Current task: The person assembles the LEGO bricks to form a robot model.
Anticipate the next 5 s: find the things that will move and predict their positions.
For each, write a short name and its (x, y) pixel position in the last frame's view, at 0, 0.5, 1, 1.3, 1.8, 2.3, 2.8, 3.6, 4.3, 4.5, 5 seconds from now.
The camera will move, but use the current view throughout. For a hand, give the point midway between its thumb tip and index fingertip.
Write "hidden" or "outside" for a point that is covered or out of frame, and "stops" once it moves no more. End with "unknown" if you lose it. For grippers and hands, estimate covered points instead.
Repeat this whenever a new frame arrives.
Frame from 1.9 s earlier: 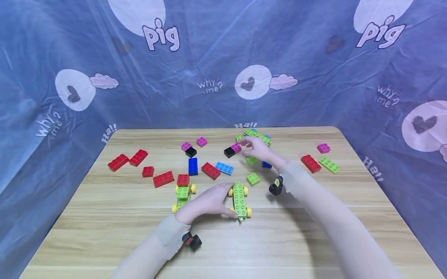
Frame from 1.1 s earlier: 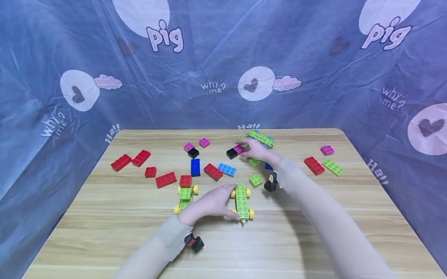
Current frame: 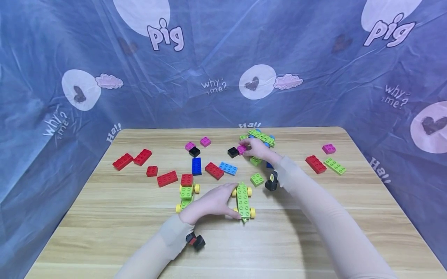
pink square brick: (242, 150) (243, 148) (246, 148) (246, 151) (246, 166) (246, 179) (245, 188) (243, 191) stops
right hand: (245, 149) (247, 148) (249, 148) (249, 152) (249, 167) (248, 181) (247, 191) stops

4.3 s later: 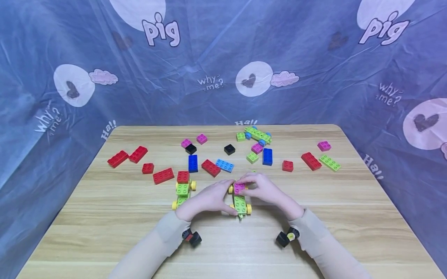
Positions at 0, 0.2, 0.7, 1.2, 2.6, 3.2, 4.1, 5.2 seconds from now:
right hand: (241, 189) (240, 189) (241, 189) (240, 190) (252, 185) (296, 167) (332, 160) (335, 161)

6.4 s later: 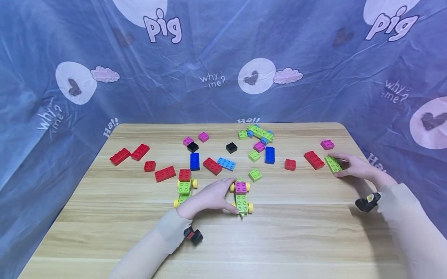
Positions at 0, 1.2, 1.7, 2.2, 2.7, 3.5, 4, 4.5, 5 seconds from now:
lime green flat plate: (333, 164) (315, 150) (283, 155) (257, 165) (246, 179) (241, 187) stops
right hand: (338, 165) (318, 150) (285, 155) (258, 167) (246, 180) (242, 189) stops

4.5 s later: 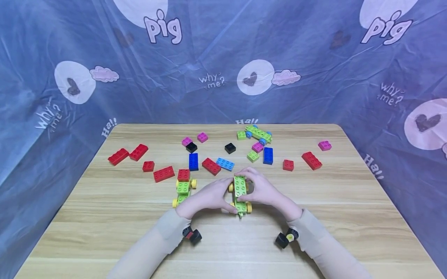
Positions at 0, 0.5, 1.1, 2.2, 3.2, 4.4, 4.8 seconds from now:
red square brick: (288, 165) (288, 165) (288, 165) (288, 165) (288, 165) (287, 165) (278, 162)
left hand: (242, 195) (242, 195) (242, 195) (241, 195) (244, 186) stops
right hand: (240, 189) (240, 188) (240, 189) (248, 182) (295, 163) (292, 165) (283, 162)

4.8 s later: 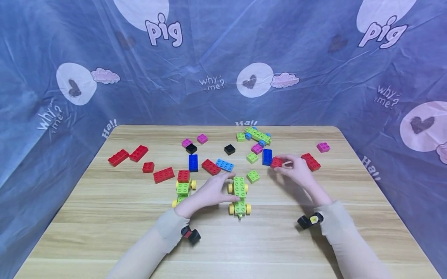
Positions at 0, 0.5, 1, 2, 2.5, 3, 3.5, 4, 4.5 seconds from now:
red square brick: (277, 163) (260, 163) (246, 170) (240, 178) stops
right hand: (282, 163) (263, 164) (249, 171) (242, 180) stops

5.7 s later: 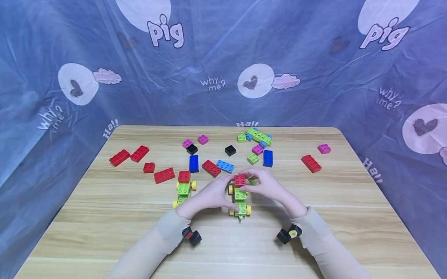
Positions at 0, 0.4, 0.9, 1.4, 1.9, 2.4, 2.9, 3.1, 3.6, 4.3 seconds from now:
lime green flat plate: (240, 190) (240, 190) (243, 190) (263, 180) (280, 176) (287, 175) stops
red square brick: (240, 180) (240, 180) (243, 180) (263, 169) (279, 166) (287, 165) stops
green car base with yellow wheels: (240, 205) (240, 205) (243, 205) (261, 195) (278, 190) (285, 188) stops
left hand: (244, 193) (241, 196) (245, 197) (261, 188) (280, 186) (287, 184) (288, 182) (288, 182) (287, 181) (268, 169)
right hand: (243, 182) (243, 182) (246, 182) (267, 171) (286, 167) (294, 166) stops

